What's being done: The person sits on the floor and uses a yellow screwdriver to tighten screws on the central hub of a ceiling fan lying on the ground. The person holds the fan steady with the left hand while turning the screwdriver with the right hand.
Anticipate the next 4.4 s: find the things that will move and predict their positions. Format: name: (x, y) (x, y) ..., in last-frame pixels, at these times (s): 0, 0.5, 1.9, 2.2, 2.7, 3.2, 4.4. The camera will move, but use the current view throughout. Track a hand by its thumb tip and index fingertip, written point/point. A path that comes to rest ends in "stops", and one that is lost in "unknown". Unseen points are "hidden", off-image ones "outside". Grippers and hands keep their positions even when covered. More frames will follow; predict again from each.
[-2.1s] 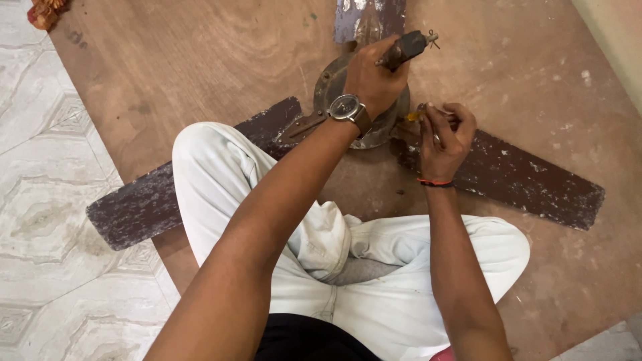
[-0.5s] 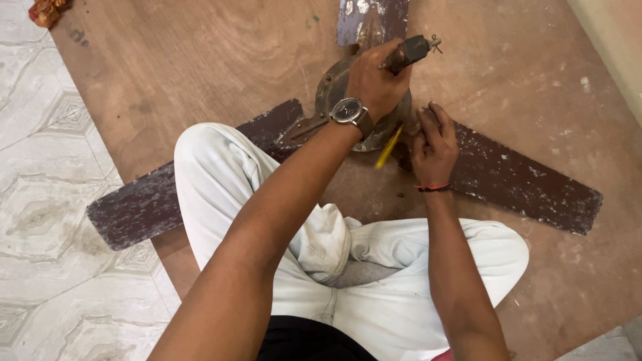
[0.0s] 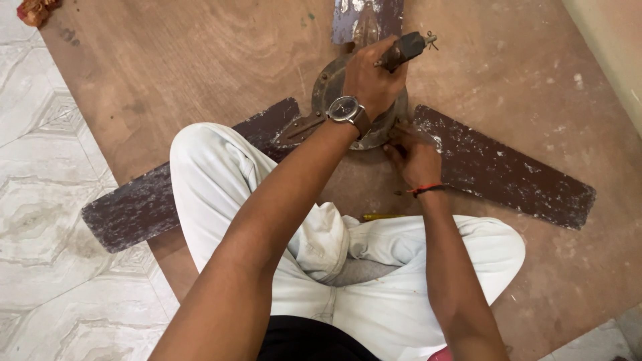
yellow screwdriver: (379, 216) hidden (424, 116) (423, 119) (427, 119) (430, 117) (435, 120)
right hand: (387, 148)/(392, 142) (369, 212)/(366, 200) (434, 119)/(443, 116) (431, 119)/(443, 121) (426, 119)/(438, 118) (425, 122)/(429, 108) (432, 117)/(430, 106)

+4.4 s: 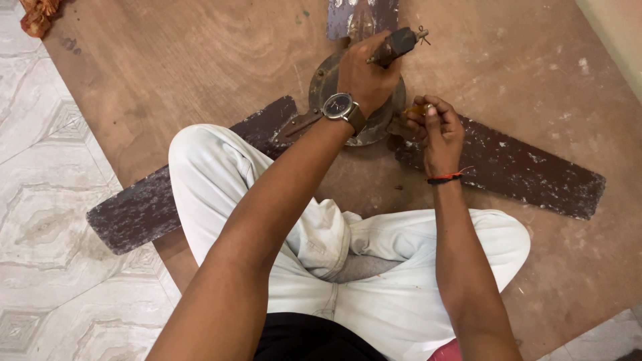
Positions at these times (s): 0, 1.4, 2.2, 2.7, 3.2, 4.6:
yellow screwdriver: (416, 110) (412, 112) (412, 110) (414, 110) (413, 111) (408, 122)
left hand: (398, 53)/(390, 30) (398, 53)/(392, 32) (398, 52)/(395, 35) (398, 53)/(397, 37) (397, 53)/(398, 42) (400, 52)/(396, 50)
right hand: (430, 109)/(428, 98) (427, 106)/(427, 101) (428, 107)/(424, 98) (428, 108)/(427, 97) (426, 109)/(427, 99) (401, 113)/(407, 111)

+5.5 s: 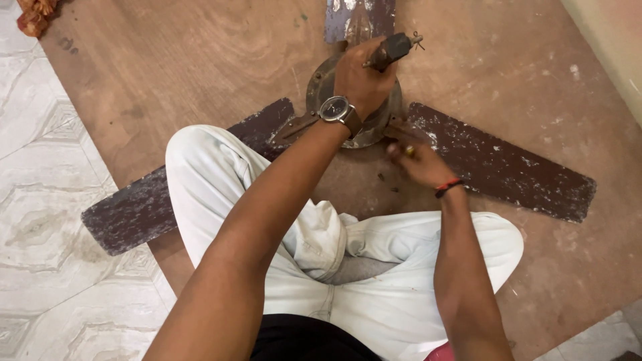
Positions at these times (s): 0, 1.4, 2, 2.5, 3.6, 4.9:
yellow screwdriver: (408, 149) (421, 126) (417, 125) (395, 144) (395, 147) (406, 175)
worn brown fan blade: (499, 166) (517, 176) (518, 179) (513, 176) stops
left hand: (394, 57)/(393, 41) (396, 56)/(393, 43) (397, 59)/(392, 38) (400, 56)/(394, 50) (394, 55)/(392, 34) (391, 55)/(386, 27)
right hand: (395, 152)/(394, 155) (411, 124)/(409, 118) (405, 122)/(406, 116) (381, 141)/(385, 136) (387, 159)/(386, 155) (407, 186)/(408, 174)

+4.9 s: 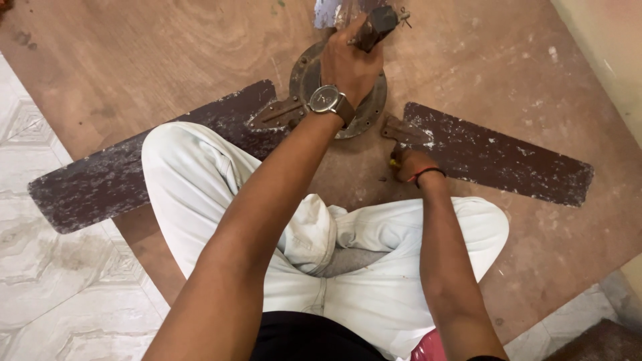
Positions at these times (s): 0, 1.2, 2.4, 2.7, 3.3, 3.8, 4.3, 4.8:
yellow screwdriver: (394, 162) (392, 122) (376, 122) (378, 121) (378, 127) (380, 122) (397, 121) (394, 116)
left hand: (377, 40)/(370, 10) (380, 40)/(381, 17) (382, 43)/(381, 21) (383, 41)/(382, 24) (382, 44)/(383, 23) (382, 44)/(381, 20) (382, 41)/(382, 27) (383, 40)/(380, 25)
right hand: (396, 173)/(396, 161) (383, 124)/(383, 120) (371, 126)/(380, 124) (369, 123)/(381, 120) (368, 129)/(379, 123) (368, 128)/(379, 116) (402, 114)/(404, 103) (399, 111)/(401, 98)

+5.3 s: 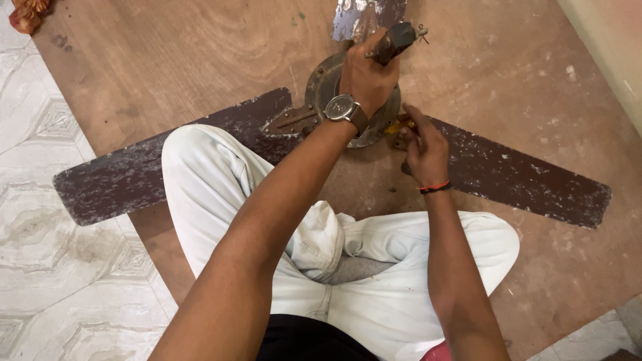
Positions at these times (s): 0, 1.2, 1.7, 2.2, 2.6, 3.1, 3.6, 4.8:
right hand: (405, 128)/(408, 103) (402, 128)/(406, 120) (400, 128)/(404, 123) stops

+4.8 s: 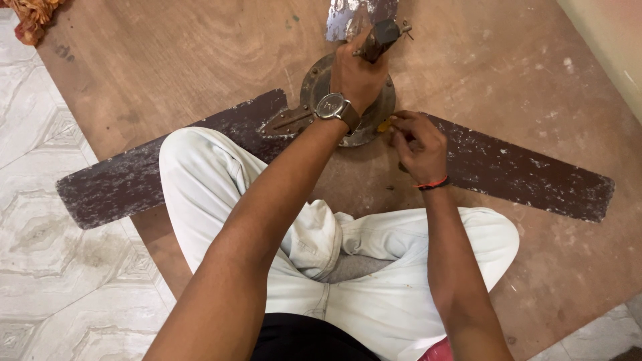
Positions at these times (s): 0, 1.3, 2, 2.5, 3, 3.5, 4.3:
right hand: (397, 130)/(396, 122) (395, 129)/(398, 124) (395, 129)/(392, 115) (393, 127)/(395, 119) (394, 127)/(398, 116) (391, 130)/(402, 121) (397, 129)/(395, 109)

